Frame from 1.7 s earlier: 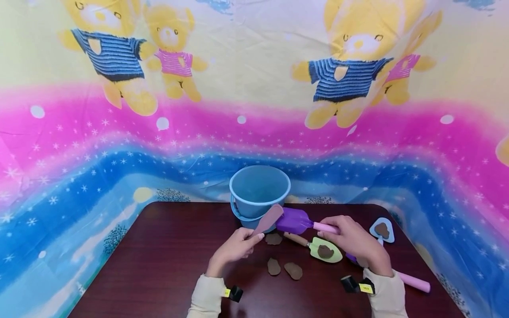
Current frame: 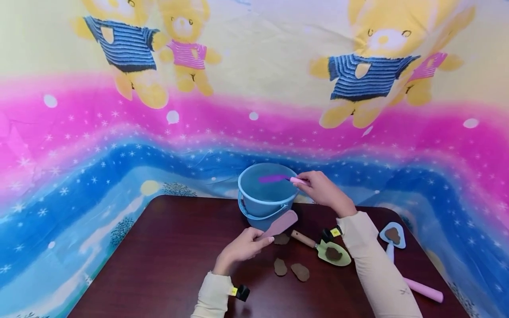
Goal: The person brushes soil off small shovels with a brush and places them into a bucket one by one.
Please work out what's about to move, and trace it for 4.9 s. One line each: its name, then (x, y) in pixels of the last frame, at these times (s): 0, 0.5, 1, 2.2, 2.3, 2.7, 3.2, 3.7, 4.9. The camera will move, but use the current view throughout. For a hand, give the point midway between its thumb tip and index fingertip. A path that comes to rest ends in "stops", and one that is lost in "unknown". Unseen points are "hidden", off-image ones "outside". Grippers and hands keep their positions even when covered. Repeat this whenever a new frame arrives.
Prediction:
purple shovel with pink handle: (287, 178) (277, 184) (275, 194) (272, 200) stops
green shovel with wooden handle: (321, 249) (321, 249) (321, 249) (321, 249) (321, 249) (321, 249) (306, 242) (332, 245) (327, 236)
right hand: (296, 185) (283, 186) (277, 195) (287, 183) (293, 180) (310, 200) (303, 242) (307, 252) (335, 250)

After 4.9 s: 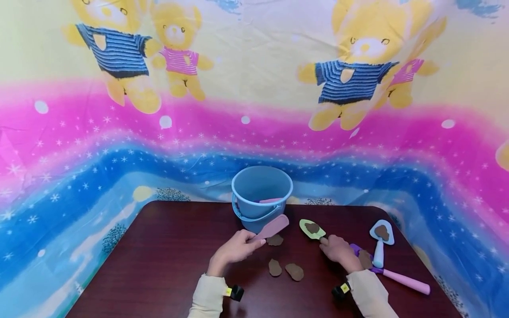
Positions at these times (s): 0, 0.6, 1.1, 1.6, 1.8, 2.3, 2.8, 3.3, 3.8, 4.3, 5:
mauve flat spatula-like brush: (270, 229) (272, 228) (284, 231) (291, 234) (291, 234) (287, 235) (277, 231) (268, 226) (278, 228) (288, 231) (289, 234)
green shovel with wooden handle: (319, 235) (317, 231) (303, 234) (292, 227) (293, 227) (305, 235) (311, 234) (311, 233) (307, 234) stops
left hand: (263, 248) (264, 248) (279, 251) (285, 256) (284, 255) (277, 254) (267, 251) (261, 247) (272, 249) (283, 252) (282, 256)
right hand: (327, 248) (327, 245) (316, 245) (307, 242) (309, 243) (315, 243) (321, 244) (321, 244) (317, 244) stops

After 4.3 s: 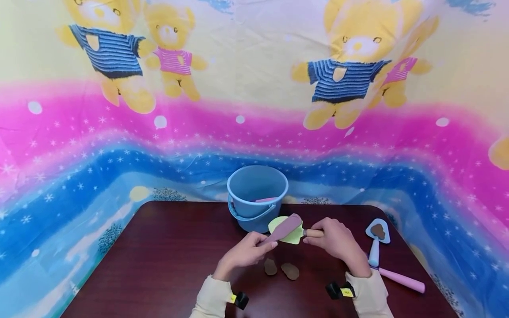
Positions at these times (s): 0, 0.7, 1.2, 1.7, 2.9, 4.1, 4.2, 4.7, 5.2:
mauve flat spatula-like brush: (282, 230) (284, 233) (276, 230) (270, 228) (287, 232) (268, 225) (266, 223) (261, 219) (259, 216)
green shovel with wooden handle: (297, 233) (298, 236) (301, 232) (305, 229) (296, 236) (305, 229) (306, 228) (307, 229) (300, 235)
left hand: (277, 251) (277, 255) (270, 251) (263, 249) (282, 254) (261, 246) (260, 246) (256, 241) (255, 239)

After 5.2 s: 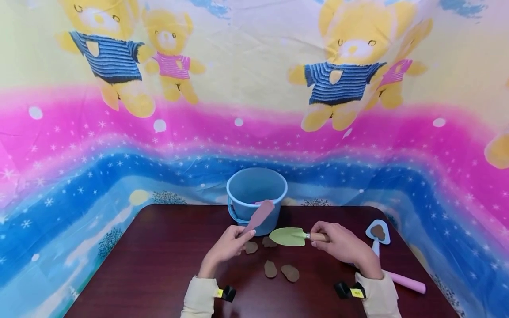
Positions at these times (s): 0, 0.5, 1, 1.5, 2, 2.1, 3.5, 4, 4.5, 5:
mauve flat spatula-like brush: (258, 218) (257, 217) (265, 220) (276, 226) (283, 231) (283, 232) (261, 222) (276, 225) (272, 226) (262, 222)
green shovel with wooden handle: (299, 236) (293, 232) (292, 232) (290, 232) (289, 237) (290, 237) (293, 229) (290, 230) (290, 229) (293, 227)
left hand: (254, 241) (254, 240) (260, 243) (272, 248) (279, 253) (278, 253) (255, 244) (272, 248) (266, 248) (256, 245)
right hand: (314, 241) (308, 239) (305, 240) (302, 240) (302, 239) (303, 240) (305, 240) (300, 241) (302, 239) (305, 238)

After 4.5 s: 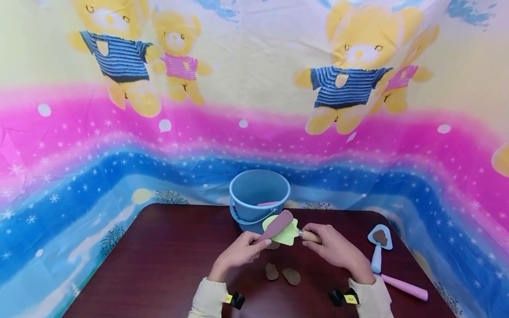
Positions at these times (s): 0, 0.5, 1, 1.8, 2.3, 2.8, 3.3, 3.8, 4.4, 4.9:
mauve flat spatula-like brush: (274, 228) (265, 224) (260, 222) (282, 231) (279, 231) (267, 227) (260, 223) (260, 225) (264, 232) (265, 233)
green shovel with wooden handle: (293, 231) (296, 229) (299, 228) (291, 235) (294, 233) (298, 230) (303, 226) (308, 217) (297, 195) (286, 181)
left hand: (268, 250) (258, 247) (255, 244) (277, 253) (275, 253) (262, 249) (255, 246) (255, 247) (258, 252) (259, 253)
right hand: (305, 242) (308, 240) (311, 239) (305, 241) (306, 242) (311, 243) (317, 240) (318, 228) (306, 203) (294, 187)

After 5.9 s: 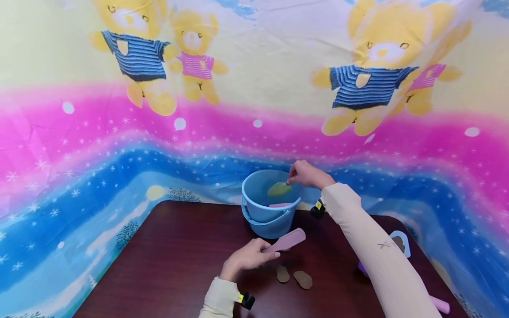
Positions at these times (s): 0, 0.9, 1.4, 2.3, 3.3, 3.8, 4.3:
green shovel with wooden handle: (285, 185) (282, 199) (285, 200) stops
light blue triangular shovel: (400, 245) (400, 245) (400, 245) (400, 245) (400, 245) (401, 255) (400, 251)
right hand: (290, 183) (287, 196) (289, 193) (337, 206) (405, 273) (399, 271) (404, 265)

